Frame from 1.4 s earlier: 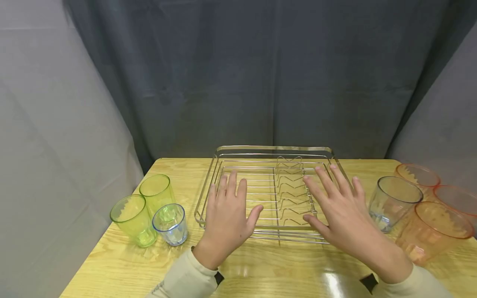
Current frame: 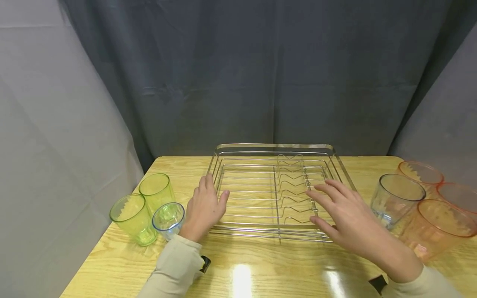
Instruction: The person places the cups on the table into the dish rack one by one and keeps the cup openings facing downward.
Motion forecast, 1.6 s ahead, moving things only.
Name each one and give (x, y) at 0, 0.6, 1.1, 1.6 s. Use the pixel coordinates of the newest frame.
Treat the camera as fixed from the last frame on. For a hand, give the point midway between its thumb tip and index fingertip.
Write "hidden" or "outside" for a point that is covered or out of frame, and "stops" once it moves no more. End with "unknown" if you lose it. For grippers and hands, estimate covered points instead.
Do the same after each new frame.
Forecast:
left hand: (227, 180) (220, 183) (214, 183) (211, 186)
right hand: (313, 203) (321, 206) (323, 207) (343, 206)

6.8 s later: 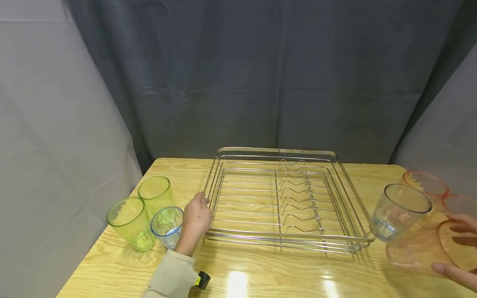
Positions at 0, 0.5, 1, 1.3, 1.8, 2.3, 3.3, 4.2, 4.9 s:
tall orange plastic cup: hidden hidden (418, 226) (398, 217) (358, 206) (326, 211) (309, 209) (291, 204) (289, 203)
left hand: (211, 194) (212, 194) (211, 194) (211, 194) (211, 194) (212, 194) (212, 194) (248, 186) (270, 196)

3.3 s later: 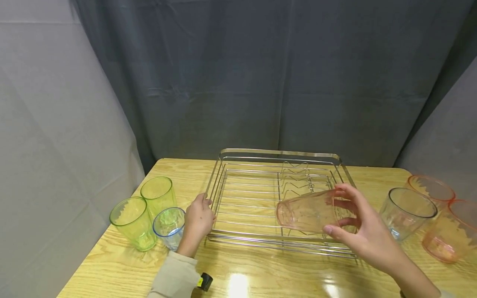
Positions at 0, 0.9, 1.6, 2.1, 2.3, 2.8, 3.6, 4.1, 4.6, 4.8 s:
tall orange plastic cup: (312, 212) (294, 207) (292, 206) (283, 203) (282, 205) (273, 200) (254, 192) (253, 192) stops
left hand: (214, 195) (251, 187) (272, 198) (264, 189) (264, 189) (255, 183) (239, 177) (236, 177) stops
right hand: (331, 204) (318, 199) (316, 201) (305, 206) (303, 208) (316, 198) (320, 224) (346, 203) (360, 197) (364, 203)

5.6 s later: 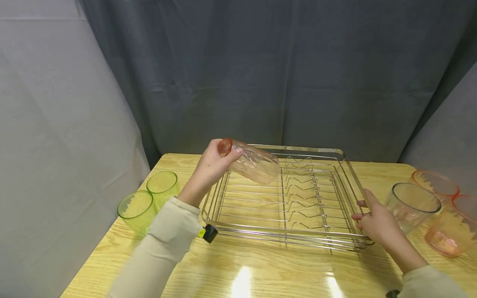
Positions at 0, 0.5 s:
tall orange plastic cup: (252, 162) (247, 151)
left hand: (242, 147) (248, 135)

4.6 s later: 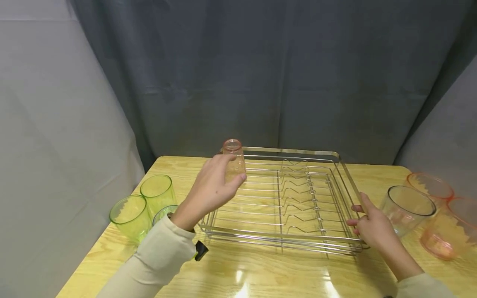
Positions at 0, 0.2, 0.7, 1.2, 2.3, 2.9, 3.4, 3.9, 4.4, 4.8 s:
tall blue plastic cup: (405, 211) (405, 211) (405, 211) (405, 211) (405, 211) (405, 211) (405, 211) (405, 211) (389, 212) (393, 217)
left hand: (248, 164) (238, 167) (228, 182) (226, 185) (216, 186) stops
right hand: (366, 201) (365, 202) (365, 201) (366, 201) (360, 196) (395, 183) (417, 183) (398, 188) (392, 192) (393, 196)

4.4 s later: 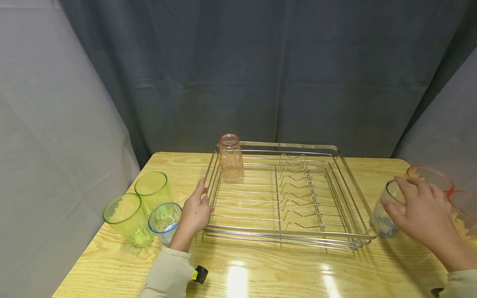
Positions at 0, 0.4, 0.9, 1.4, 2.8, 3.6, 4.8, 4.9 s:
tall blue plastic cup: (392, 209) (396, 213) (396, 217) (397, 218) hidden (412, 197) (337, 205) (335, 205)
right hand: (392, 186) (393, 191) (390, 197) (390, 199) unknown

